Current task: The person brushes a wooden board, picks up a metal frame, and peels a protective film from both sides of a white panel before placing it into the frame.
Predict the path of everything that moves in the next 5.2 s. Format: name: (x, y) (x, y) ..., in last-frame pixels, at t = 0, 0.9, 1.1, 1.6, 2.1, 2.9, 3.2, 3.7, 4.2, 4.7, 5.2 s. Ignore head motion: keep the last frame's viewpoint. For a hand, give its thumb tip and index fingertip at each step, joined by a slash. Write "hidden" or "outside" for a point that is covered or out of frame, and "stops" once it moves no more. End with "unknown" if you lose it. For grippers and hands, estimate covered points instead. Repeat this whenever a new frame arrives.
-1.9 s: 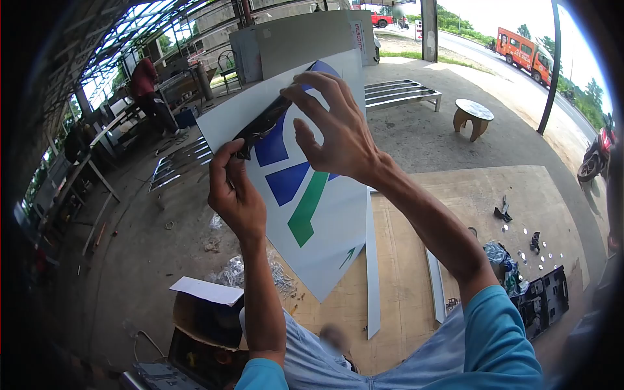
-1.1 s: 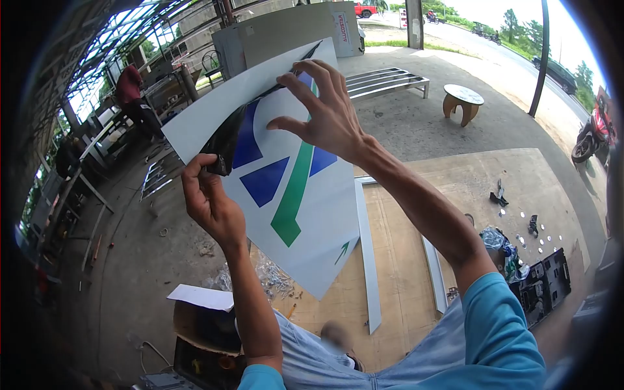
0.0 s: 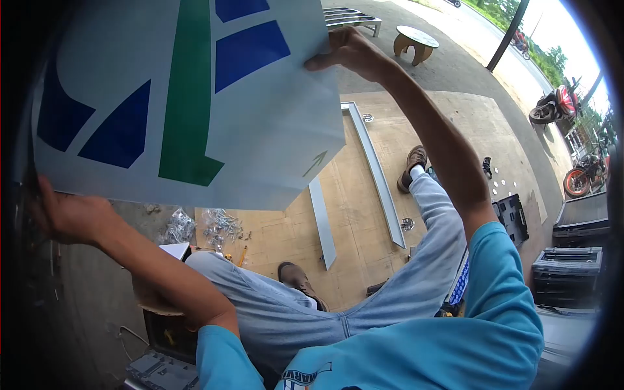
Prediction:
white panel with printed protective film: (195, 102) (346, 171) (346, 169) (351, 168) (353, 170) (352, 171) (348, 166) (372, 152) (368, 167) (368, 163) (366, 162)
left hand: (49, 177)/(44, 169) (284, 232)/(280, 232) (274, 213)/(261, 215) (277, 200)/(277, 193) (291, 195)/(285, 187) (308, 179)/(305, 173) (312, 186)/(311, 180) (347, 153)/(334, 149) (359, 153)/(350, 148) (357, 157)/(348, 150) (386, 139)/(366, 138)
right hand: (311, 73)/(307, 56) (357, 146)/(350, 144) (348, 151)/(341, 150) (340, 153)/(335, 147) (345, 149)/(334, 147) (342, 147)/(336, 146) (353, 144)/(356, 147) (345, 154)/(341, 160) (372, 142)/(366, 149) (381, 142)/(375, 145) (385, 137)/(377, 138)

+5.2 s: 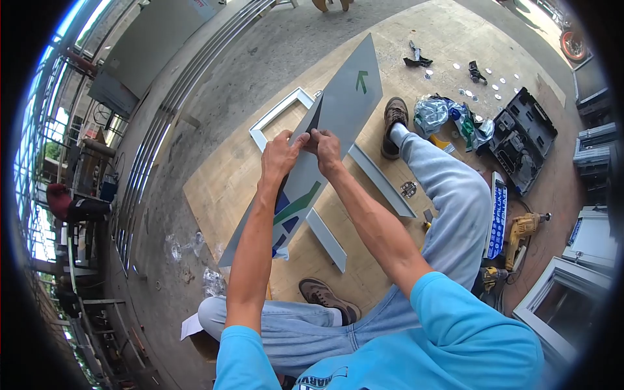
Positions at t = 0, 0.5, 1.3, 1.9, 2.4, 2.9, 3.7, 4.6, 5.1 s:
white panel with printed protective film: (308, 168) (318, 155) (320, 150) (325, 147) (323, 151) (329, 145) (332, 147) (140, 159) (126, 213)
left hand: (309, 136)/(294, 143) (317, 123)/(307, 129) (318, 126)/(309, 128) (320, 126)/(312, 130) (320, 129)/(312, 131) (323, 128)/(313, 132) (329, 130)/(319, 136) (174, 231)/(176, 222) (114, 290)/(98, 279)
right hand: (316, 126)/(311, 131) (323, 103)/(321, 108) (342, 88)/(340, 94) (353, 76)/(351, 80) (359, 61)/(359, 67) (369, 51)/(365, 54) (384, 57)/(380, 58) (63, 148)/(67, 156) (81, 260)/(89, 263)

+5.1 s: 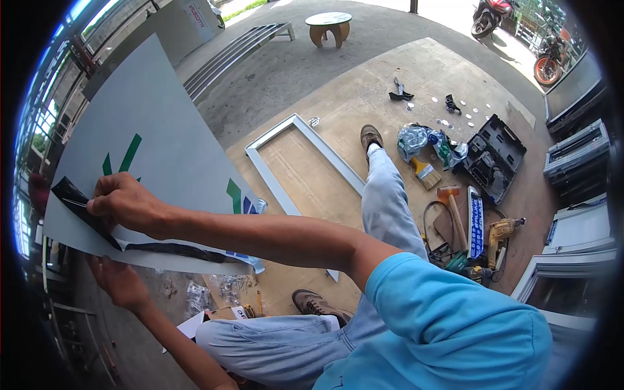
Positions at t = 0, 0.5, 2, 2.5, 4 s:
white panel with printed protective film: (151, 175) (156, 163) (152, 164) (153, 161) (168, 182)
left hand: (109, 264)/(90, 250) (74, 203)/(65, 206) (78, 205)/(75, 198) (59, 212)/(48, 202) (97, 120)/(92, 115)
right hand: (92, 203)/(98, 211) (77, 168)/(93, 173) (93, 154)/(105, 161) (84, 150)/(92, 159) (103, 92)/(112, 107)

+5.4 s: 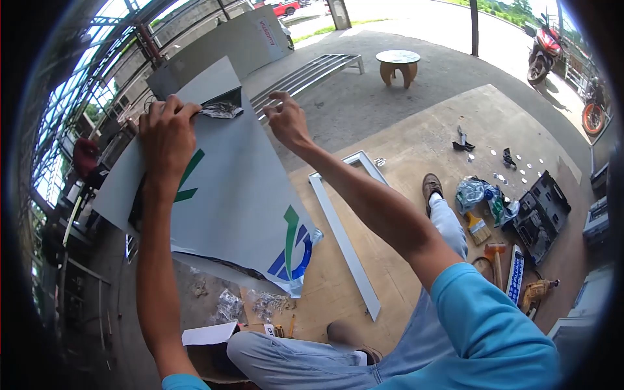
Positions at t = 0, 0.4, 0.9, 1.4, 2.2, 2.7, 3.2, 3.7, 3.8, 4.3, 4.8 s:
white panel with printed protective film: (224, 190) (201, 234) (289, 221) (359, 203) (366, 211) (375, 204) (378, 202) (382, 203) (383, 200) stops
left hand: (189, 117)/(192, 108) (113, 225)/(109, 201) (105, 289)/(95, 268) (274, 273)/(265, 255) (306, 272)/(303, 260) (321, 279)/(319, 261) (326, 275)/(322, 261) (336, 271)/(330, 253) (338, 268)/(331, 253) (341, 256)/(333, 250) (351, 235)/(341, 236)
right hand: (267, 106)/(273, 98) (288, 235)/(284, 222) (319, 175)/(313, 157) (366, 179)/(361, 171) (365, 178)/(357, 173) (319, 275)/(320, 272) (337, 262)/(336, 256) (343, 258)/(339, 258) (345, 250)/(341, 249) (351, 240)/(345, 244) (358, 224)/(350, 228)

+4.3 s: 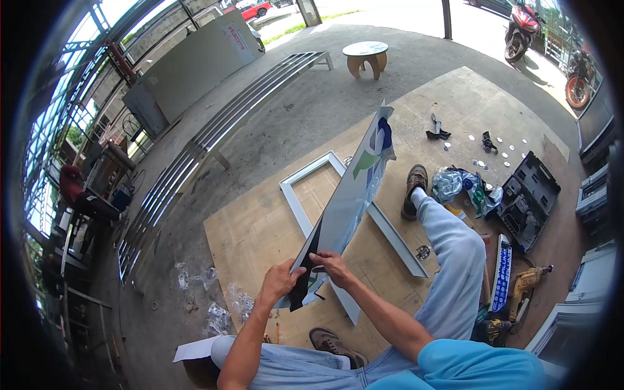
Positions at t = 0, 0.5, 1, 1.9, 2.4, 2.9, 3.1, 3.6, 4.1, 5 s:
white panel with printed protective film: (343, 205) (344, 203) (342, 197) (338, 210) (340, 205) (344, 207) (344, 205) (346, 199) (346, 202) (377, 234)
left hand: (303, 269)/(296, 263) (310, 247)/(303, 248) (310, 235)/(303, 239) (308, 231)/(303, 235) (310, 233)/(304, 234) (315, 235)/(310, 237) (315, 236)/(309, 238) (315, 236)/(309, 239) (317, 237)/(313, 238) (369, 270)/(364, 270)
right hand: (313, 252)/(309, 255) (320, 234)/(313, 238) (321, 207)/(319, 212) (352, 179)/(349, 182) (350, 169)/(346, 175) (365, 152)/(362, 155) (371, 139)/(371, 139) (391, 122)/(396, 114) (385, 141)/(383, 138) (404, 220)/(403, 220)

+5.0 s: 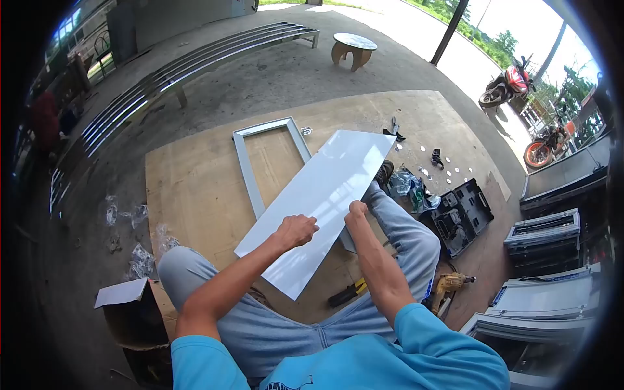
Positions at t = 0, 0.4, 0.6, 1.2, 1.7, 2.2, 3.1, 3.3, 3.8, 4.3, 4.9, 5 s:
white panel with printed protective film: (322, 200) (325, 212) (331, 212) (304, 189) (298, 220) (298, 229) (303, 233) stops
left hand: (316, 227)/(309, 226) (272, 224)/(262, 223) (297, 221)/(284, 216) (287, 195)/(284, 202) (267, 239)/(269, 245) (273, 289)/(273, 294) (281, 291)/(281, 294) (281, 294)/(281, 297) (280, 287)/(279, 291) (276, 281)/(276, 286) (276, 279)/(280, 281) (271, 276)/(274, 278)
right hand: (345, 197)/(344, 198) (371, 202)/(370, 204) (371, 178)/(369, 181) (326, 183)/(323, 187) (341, 209)/(343, 225) (348, 228)/(348, 237) (354, 235)/(354, 245) (350, 235)/(351, 245) (350, 245)/(355, 239) (309, 273)/(311, 276) (351, 244)/(356, 247) (349, 242)/(351, 243)

